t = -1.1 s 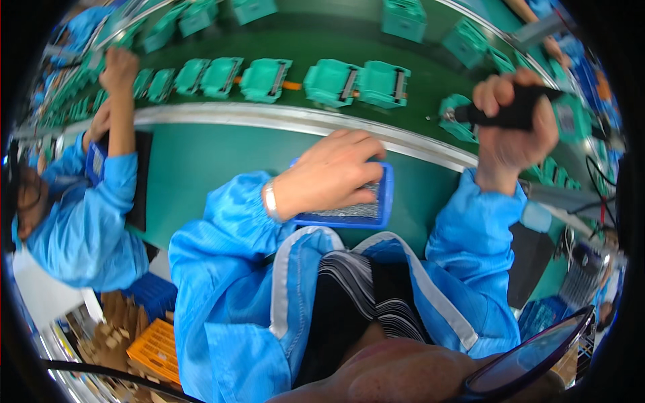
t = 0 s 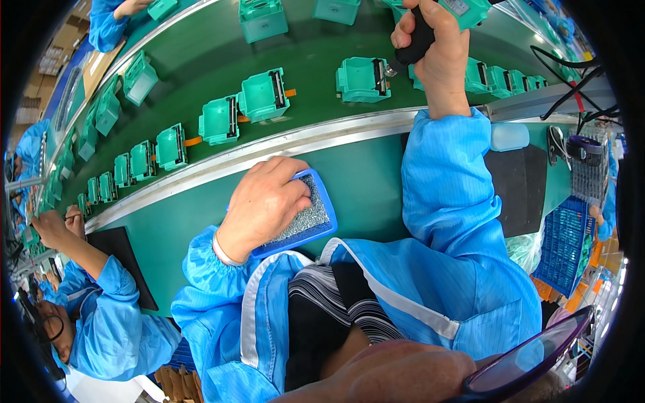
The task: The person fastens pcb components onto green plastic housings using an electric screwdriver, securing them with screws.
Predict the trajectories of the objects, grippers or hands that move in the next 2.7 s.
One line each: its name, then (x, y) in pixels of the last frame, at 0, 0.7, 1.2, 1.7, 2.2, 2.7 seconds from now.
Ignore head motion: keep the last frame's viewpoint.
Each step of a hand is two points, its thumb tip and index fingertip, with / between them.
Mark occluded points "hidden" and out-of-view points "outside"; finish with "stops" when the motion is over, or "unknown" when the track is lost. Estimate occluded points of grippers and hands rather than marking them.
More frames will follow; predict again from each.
black and teal electric screwdriver: (425, 30) (415, 34) (422, 34) (456, 42) (440, 91) (439, 112)
green plastic housing with orange ribbon cable: (363, 80) (369, 77) (362, 78) (346, 83) stops
left hand: (306, 209)/(300, 196) (314, 207)/(307, 195) (341, 133)/(332, 125) (322, 189)/(315, 180) (331, 179)/(325, 152) (338, 173)/(331, 173)
right hand: (428, 1)/(413, 5) (406, 11)/(397, 18) (418, 10)/(403, 12) (502, 14)/outside (515, 83)/(419, 49) (523, 117)/(441, 74)

